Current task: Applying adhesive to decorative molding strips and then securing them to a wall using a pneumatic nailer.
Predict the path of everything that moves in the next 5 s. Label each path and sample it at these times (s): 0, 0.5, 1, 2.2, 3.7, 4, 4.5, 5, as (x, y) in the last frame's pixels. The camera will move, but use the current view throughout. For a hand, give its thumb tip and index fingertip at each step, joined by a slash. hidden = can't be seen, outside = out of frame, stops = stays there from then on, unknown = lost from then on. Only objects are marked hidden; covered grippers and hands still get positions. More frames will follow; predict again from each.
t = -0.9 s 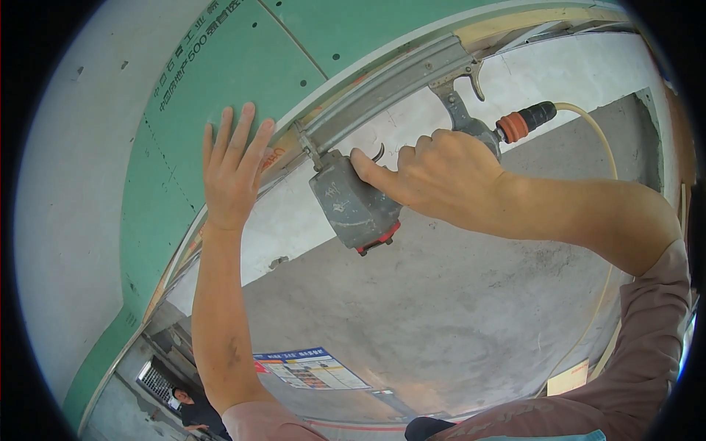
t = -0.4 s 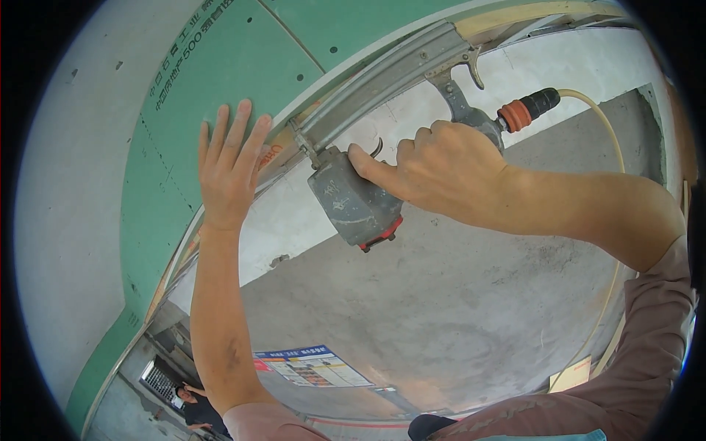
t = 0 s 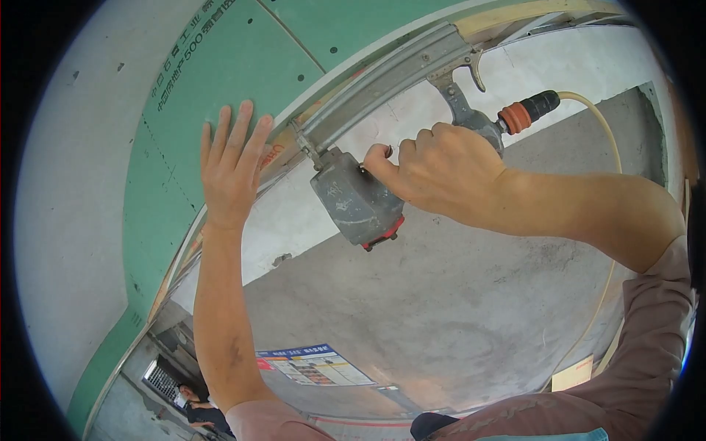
gray pneumatic nailer with air hose: (388, 150) (450, 180) (389, 218) (283, 223) (233, 276) (219, 272) (224, 268) (225, 267)
left hand: (258, 142)/(268, 115) (221, 202)/(210, 175) (197, 222)/(197, 208) (204, 214)/(203, 204) (174, 263)/(175, 257) (166, 270)/(165, 262) (174, 266)/(175, 260) (172, 266)/(173, 261)
right hand: (426, 176)/(386, 150) (474, 197)/(436, 175) (423, 233)/(378, 214) (310, 239)/(274, 222) (251, 289)/(226, 279) (233, 284)/(212, 278) (239, 277)/(218, 272) (240, 275)/(220, 270)

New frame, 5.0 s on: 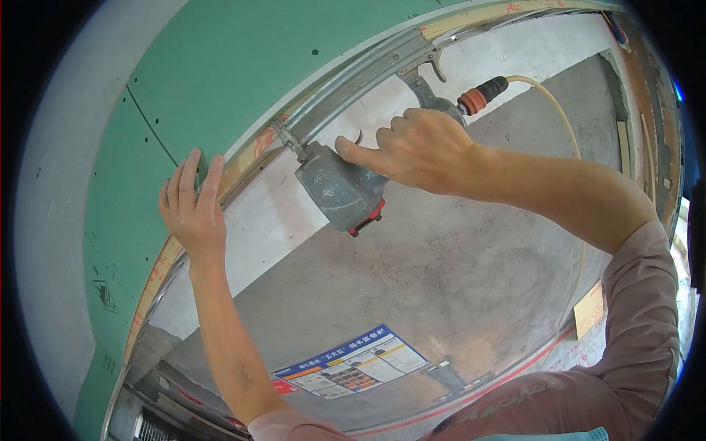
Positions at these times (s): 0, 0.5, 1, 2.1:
gray pneumatic nailer with air hose: (364, 138) (364, 181) (289, 212) (275, 215)
left hand: (205, 181)/(220, 157) (197, 208)/(183, 192) (191, 211)/(187, 204) (191, 208)/(188, 203)
right hand: (390, 151)/(353, 144) (393, 191)/(355, 183) (324, 224)/(284, 213) (308, 227)/(276, 216)

